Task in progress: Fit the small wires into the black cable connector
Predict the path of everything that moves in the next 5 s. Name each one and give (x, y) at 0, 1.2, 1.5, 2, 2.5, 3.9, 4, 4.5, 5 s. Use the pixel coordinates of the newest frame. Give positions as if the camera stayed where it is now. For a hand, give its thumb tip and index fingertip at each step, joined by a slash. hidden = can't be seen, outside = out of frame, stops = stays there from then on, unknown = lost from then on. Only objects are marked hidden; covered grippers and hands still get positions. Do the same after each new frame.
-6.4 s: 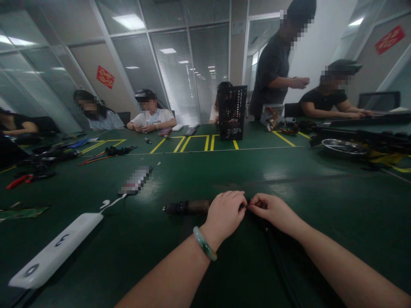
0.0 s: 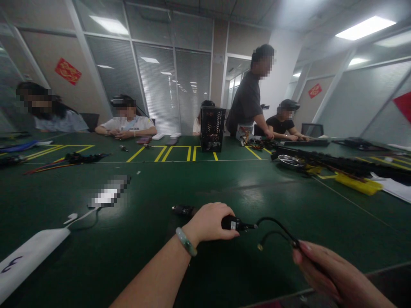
black and brown electric screwdriver: (207, 218) (186, 210) stops
black cable with small wires: (297, 245) (243, 218) (241, 220) (241, 222) (239, 221) stops
left hand: (238, 235)/(234, 219) (220, 207)/(219, 204) (220, 207)/(220, 205) (220, 208)/(220, 205) (221, 207)/(220, 206) (222, 210)/(222, 205) (222, 210)/(221, 204) (222, 209)/(222, 206) (221, 209)/(222, 202)
right hand: (302, 245)/(291, 256) (230, 201)/(232, 203) (230, 208)/(228, 208) (230, 208)/(229, 209) (226, 206)/(225, 207) stops

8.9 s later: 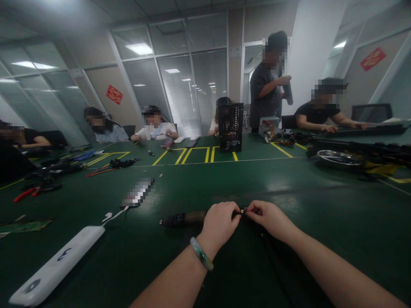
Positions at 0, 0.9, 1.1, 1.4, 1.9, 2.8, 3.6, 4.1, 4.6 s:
right hand: (249, 213)/(248, 216) (246, 216)/(246, 220) (246, 216)/(245, 220) (246, 216)/(245, 220) (247, 216)/(246, 220) (246, 216)/(245, 219) (245, 219)/(244, 223) stops

